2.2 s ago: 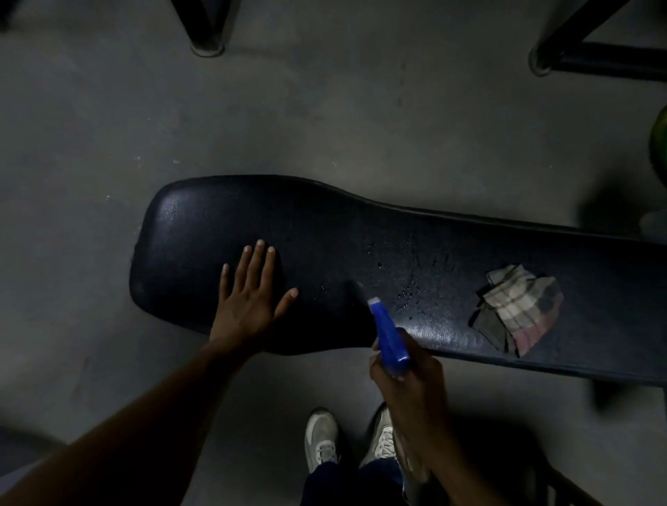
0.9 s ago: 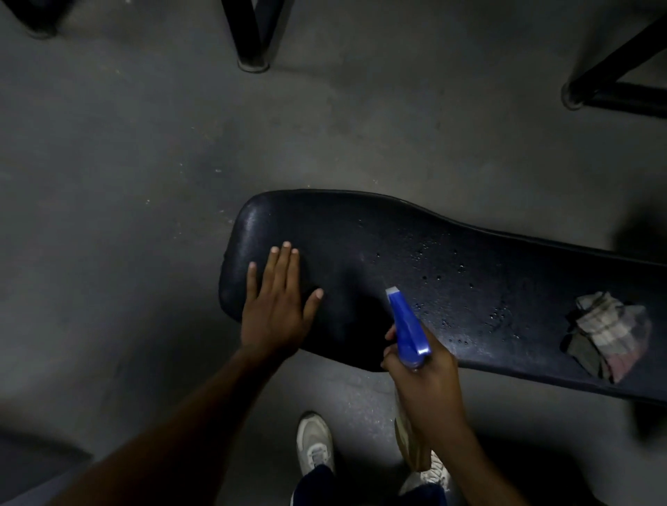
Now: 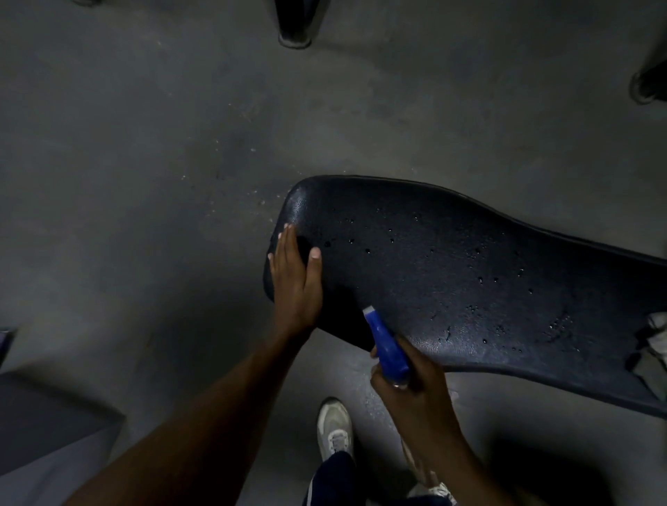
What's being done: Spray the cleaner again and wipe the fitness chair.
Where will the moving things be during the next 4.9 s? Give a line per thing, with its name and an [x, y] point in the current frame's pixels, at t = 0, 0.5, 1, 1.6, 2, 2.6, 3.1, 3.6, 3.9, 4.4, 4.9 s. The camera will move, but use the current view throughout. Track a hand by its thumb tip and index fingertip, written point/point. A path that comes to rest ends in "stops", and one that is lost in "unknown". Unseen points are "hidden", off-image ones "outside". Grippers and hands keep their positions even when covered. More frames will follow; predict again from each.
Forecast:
clear spray bottle with blue trigger head: [397, 376] [467, 424] [552, 449] outside outside outside outside stops
gray plaid cloth: [653, 355] [653, 355] [653, 355] [653, 355] [653, 355] [653, 355] [653, 355] [657, 340] [632, 338] [552, 313] [578, 326]
left hand: [311, 251]/[290, 225] [342, 253]/[311, 229] [487, 309]/[470, 262] [635, 342]/[624, 287] [647, 350]/[633, 294] [641, 351]/[621, 296] [639, 351]/[619, 296] [644, 351]/[629, 295] [627, 344]/[627, 295] [507, 291]/[485, 246] [483, 281]/[463, 237]
right hand: [371, 377]/[372, 350] [441, 418]/[443, 398] [534, 425]/[557, 409] outside outside outside outside outside [666, 356]/outside [555, 333]/[568, 298] [582, 332]/[597, 308]

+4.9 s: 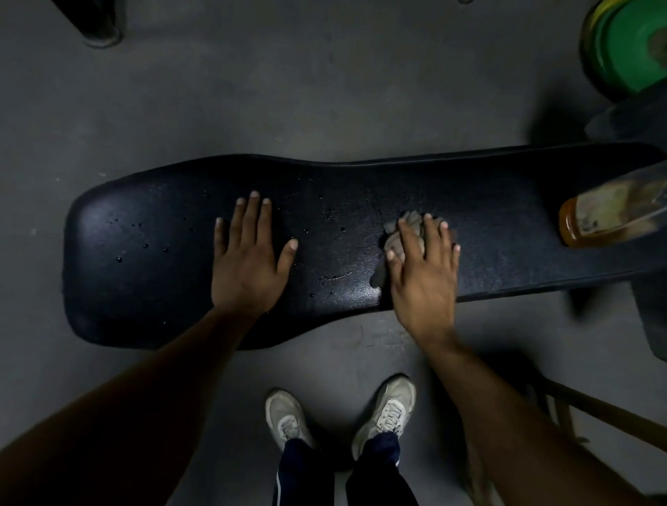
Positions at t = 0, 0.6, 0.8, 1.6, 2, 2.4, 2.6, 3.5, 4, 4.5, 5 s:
gray plaid cloth: [409, 244] [406, 222] [359, 199] [315, 193] [350, 168] [351, 232] [372, 211] [252, 273] [281, 213] [286, 202] [208, 197]
left hand: [289, 238]/[259, 201] [287, 237]/[260, 202] [286, 238]/[261, 202] [286, 241]/[260, 203] [285, 242]/[260, 202] [286, 238]/[261, 202] [286, 238]/[260, 201] [198, 240]/[172, 206] [186, 247]/[159, 211] [184, 247]/[159, 209] [188, 252]/[163, 215]
right hand: [396, 251]/[407, 222] [394, 230]/[406, 202] [345, 209]/[354, 180] [309, 207]/[307, 177] [335, 172]/[339, 149] [343, 246]/[341, 212] [357, 220]/[367, 191] [239, 295]/[238, 259] [263, 224]/[274, 193] [266, 213]/[271, 181] [199, 218]/[187, 187]

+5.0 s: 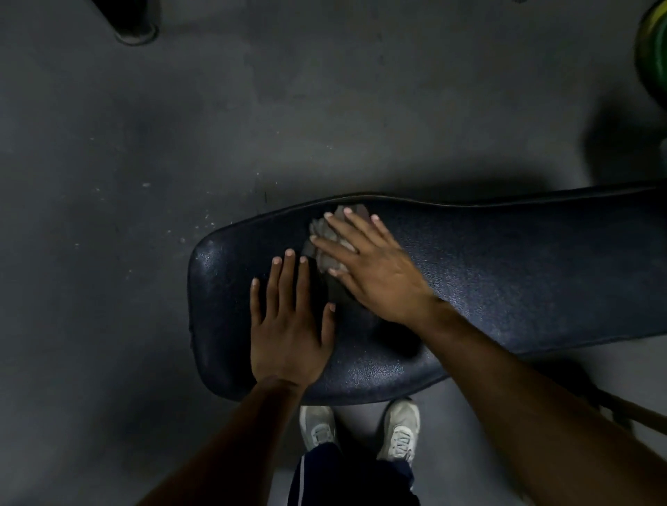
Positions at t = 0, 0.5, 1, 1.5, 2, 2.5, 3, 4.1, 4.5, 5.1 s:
gray plaid cloth: [333, 240] [341, 231] [401, 268] [399, 360] [286, 382] [299, 314] [321, 272] [246, 241] [282, 227] [221, 270]
left hand: [325, 302]/[295, 262] [323, 301]/[297, 260] [323, 300]/[297, 260] [320, 303]/[298, 264] [258, 320]/[227, 274] [250, 320]/[228, 278] [247, 319]/[230, 279] [249, 321]/[231, 280] [248, 322]/[229, 280] [202, 351]/[185, 317]
right hand: [336, 266]/[319, 232] [337, 253]/[329, 218] [391, 290]/[392, 255] [392, 370]/[400, 332] [282, 402]/[278, 359] [283, 330]/[293, 290] [311, 282]/[322, 246] [241, 258]/[230, 225] [270, 235]/[274, 205] [215, 283]/[205, 251]

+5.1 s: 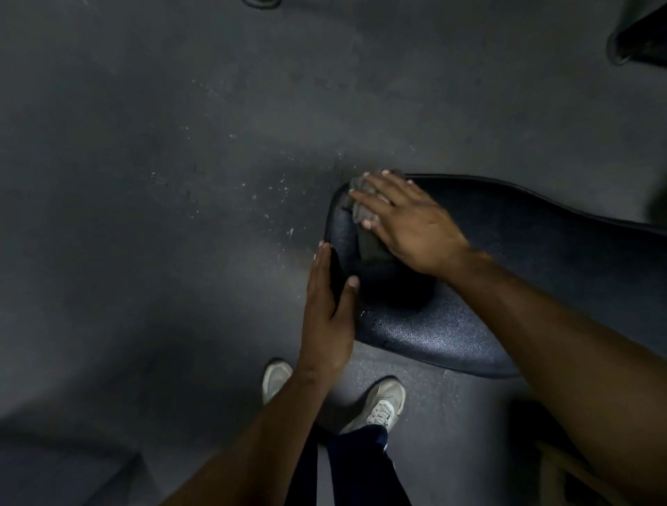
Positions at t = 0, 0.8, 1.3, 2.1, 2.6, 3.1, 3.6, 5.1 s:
gray plaid cloth: [371, 211] [388, 261] [413, 301] [419, 335] [435, 338] [496, 342] [628, 345] outside
left hand: [352, 276]/[327, 245] [295, 246]/[313, 245] [308, 233]/[328, 241] [382, 222]/[367, 203] [442, 245]/[415, 207] [517, 285]/[495, 241] [600, 327]/[585, 274] outside
right hand: [367, 220]/[357, 190] [383, 272]/[381, 234] [407, 314]/[409, 276] [417, 352]/[417, 309] [428, 354]/[440, 312] [490, 344]/[508, 308] [622, 362]/[658, 320] outside

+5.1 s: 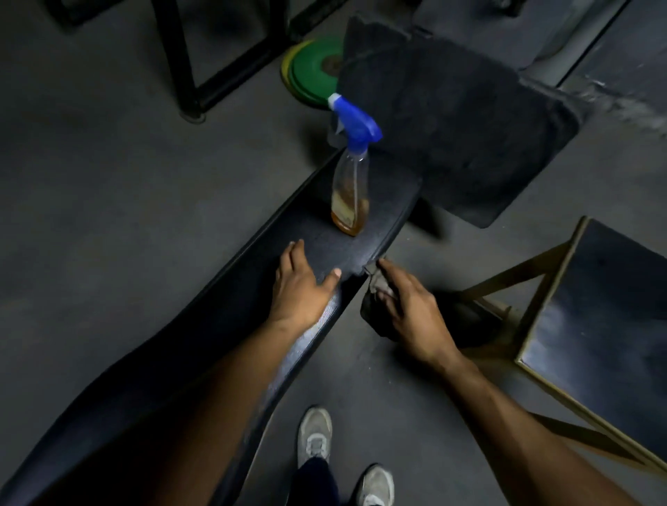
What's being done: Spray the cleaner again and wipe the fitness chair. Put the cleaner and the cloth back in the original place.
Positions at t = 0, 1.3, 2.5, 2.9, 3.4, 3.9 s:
clear spray bottle with blue trigger head: [352, 172] [407, 232] outside outside outside outside
gray plaid cloth: [379, 298] [453, 323] outside outside outside outside
left hand: [337, 269]/[298, 238] [432, 252]/[408, 233] outside outside outside [652, 410]/[603, 324]
right hand: [384, 292]/[383, 260] [466, 305]/[452, 305] outside outside outside outside

